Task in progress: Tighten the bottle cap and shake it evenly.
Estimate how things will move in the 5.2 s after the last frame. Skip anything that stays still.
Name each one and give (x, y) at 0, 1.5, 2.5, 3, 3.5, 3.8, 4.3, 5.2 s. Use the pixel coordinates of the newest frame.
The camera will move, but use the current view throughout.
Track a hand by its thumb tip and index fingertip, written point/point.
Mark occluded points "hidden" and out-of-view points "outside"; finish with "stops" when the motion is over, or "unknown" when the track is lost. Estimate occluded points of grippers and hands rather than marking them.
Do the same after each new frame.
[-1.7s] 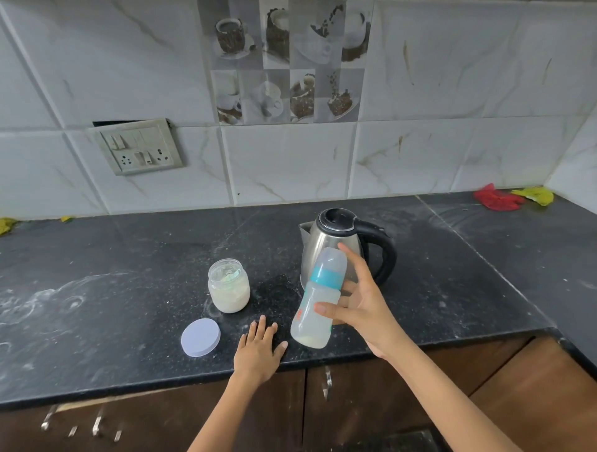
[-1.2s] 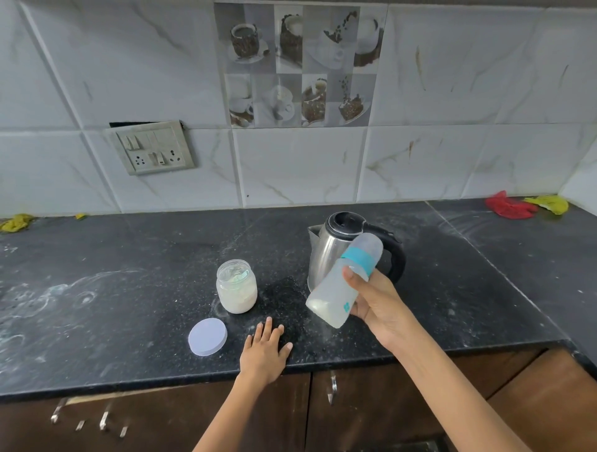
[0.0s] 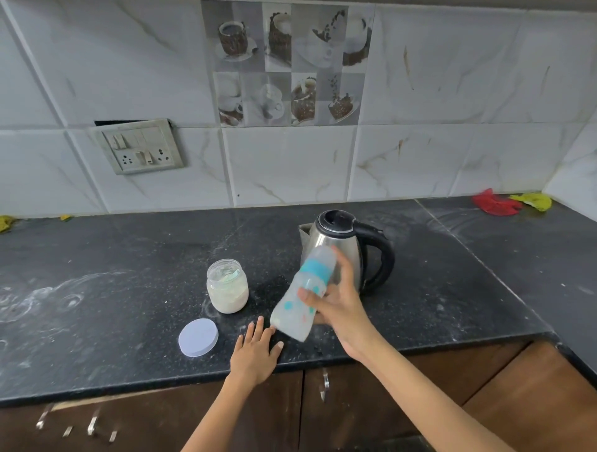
baby bottle with blue collar: (304, 294) (311, 297) (334, 285) (328, 292) (315, 299) (318, 298) (321, 291) (328, 289)
right hand: (301, 293)/(328, 246) (306, 301)/(324, 255) (330, 259)/(311, 265) (320, 286)/(313, 279) (305, 286)/(331, 252) (313, 280)/(317, 265) (312, 276)/(303, 270) (328, 274)/(337, 256)

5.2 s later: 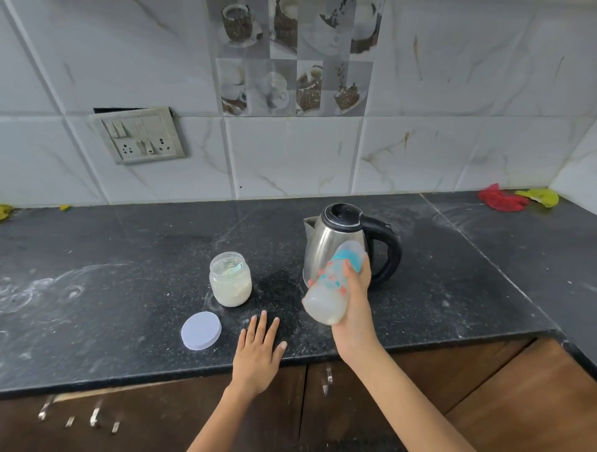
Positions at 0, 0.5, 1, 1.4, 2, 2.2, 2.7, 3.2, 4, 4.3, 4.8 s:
baby bottle with blue collar: (335, 283) (312, 297) (333, 279) (306, 302) (342, 284) (346, 287) (332, 289) (324, 275) (328, 273) (331, 270) (322, 276)
right hand: (335, 269)/(344, 250) (295, 296)/(343, 256) (304, 283)/(350, 258) (296, 297)/(338, 266) (331, 271)/(372, 258) (332, 272)/(368, 260) (337, 286)/(343, 257) (308, 293)/(342, 249) (320, 276)/(351, 249) (321, 272)/(352, 244) (334, 266)/(331, 240)

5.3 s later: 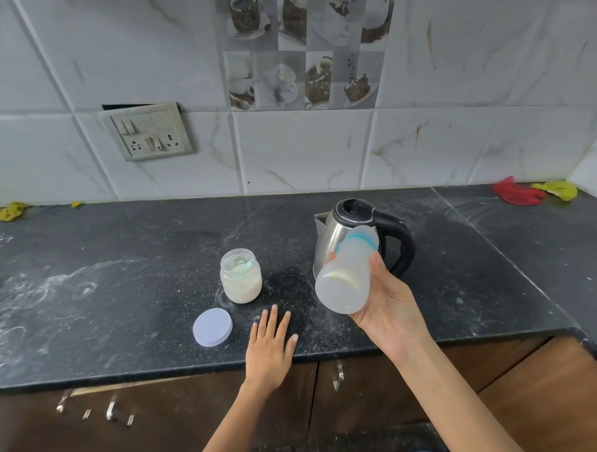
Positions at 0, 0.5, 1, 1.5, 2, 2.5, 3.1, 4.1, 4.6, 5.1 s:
baby bottle with blue collar: (348, 270) (376, 287) (362, 267) (340, 277) (341, 273) (320, 299) (328, 286) (339, 281) (306, 306) (332, 281)
left hand: (293, 331)/(286, 313) (292, 331)/(285, 318) (292, 331)/(284, 317) (292, 328)/(283, 322) (294, 328)/(285, 316) (293, 328)/(283, 324) (293, 326)/(284, 317) (295, 332)/(285, 319) (292, 335)/(285, 319) (288, 332)/(282, 331)
right hand: (370, 260)/(346, 237) (373, 268)/(359, 260) (354, 270)/(383, 236) (338, 274)/(361, 248) (339, 268)/(361, 244) (328, 276)/(348, 248) (334, 276)/(356, 245) (339, 274)/(360, 250) (310, 295)/(328, 263) (331, 275)/(346, 255)

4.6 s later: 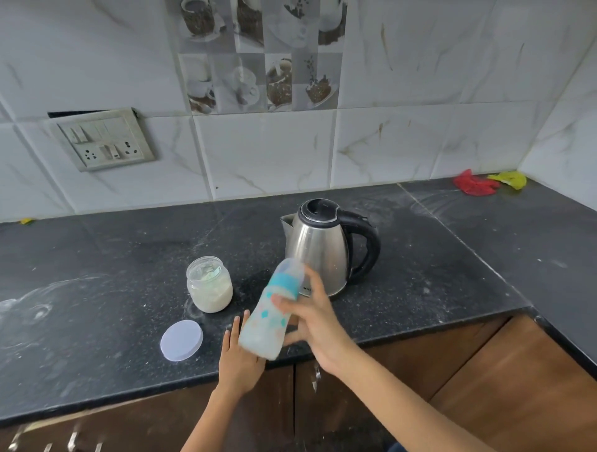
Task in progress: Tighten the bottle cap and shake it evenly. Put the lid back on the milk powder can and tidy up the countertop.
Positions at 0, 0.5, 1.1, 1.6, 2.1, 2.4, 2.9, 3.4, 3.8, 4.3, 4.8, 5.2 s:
baby bottle with blue collar: (272, 309) (298, 282) (304, 286) (293, 287) (292, 307) stops
round lavender jar lid: (181, 340) (181, 340) (181, 340) (181, 340) (181, 340) (181, 340) (186, 337) (191, 324) (210, 281) (233, 260) (201, 270) (197, 277)
left hand: (266, 340)/(259, 324) (261, 338)/(257, 337) (262, 331)/(256, 332) (263, 333)/(256, 333) (266, 339)/(259, 311) (267, 336)/(258, 311) (213, 346)/(189, 320) (209, 339)/(184, 304) (215, 306)/(186, 259) (217, 291)/(195, 262) (217, 295)/(190, 277) (216, 293)/(190, 276)
right hand: (275, 298)/(293, 264) (296, 276)/(311, 255) (302, 277)/(320, 264) (293, 280)/(313, 256) (277, 320)/(303, 277) (277, 333)/(300, 294) (244, 352)/(247, 337) (198, 324)/(208, 297) (197, 297)/(218, 268) (223, 261)/(236, 243) (194, 284)/(197, 255) (199, 292)/(189, 268)

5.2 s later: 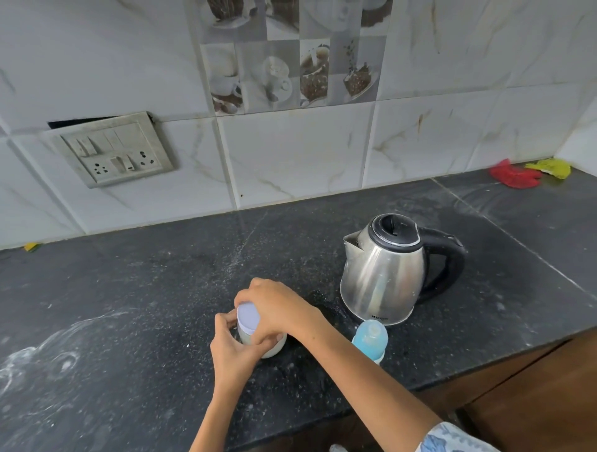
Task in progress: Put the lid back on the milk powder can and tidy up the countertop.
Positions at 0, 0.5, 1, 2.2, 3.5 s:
baby bottle with blue collar: (369, 344) (369, 344) (369, 344) (369, 344) (322, 311)
left hand: (283, 337)/(246, 316) (281, 337)/(246, 315) (277, 336)/(245, 314) (272, 339)/(245, 315) (273, 328)/(247, 296)
right hand: (261, 336)/(243, 305) (242, 339)/(251, 291) (242, 329)/(257, 293) (236, 325)/(236, 299) (317, 313)/(314, 287)

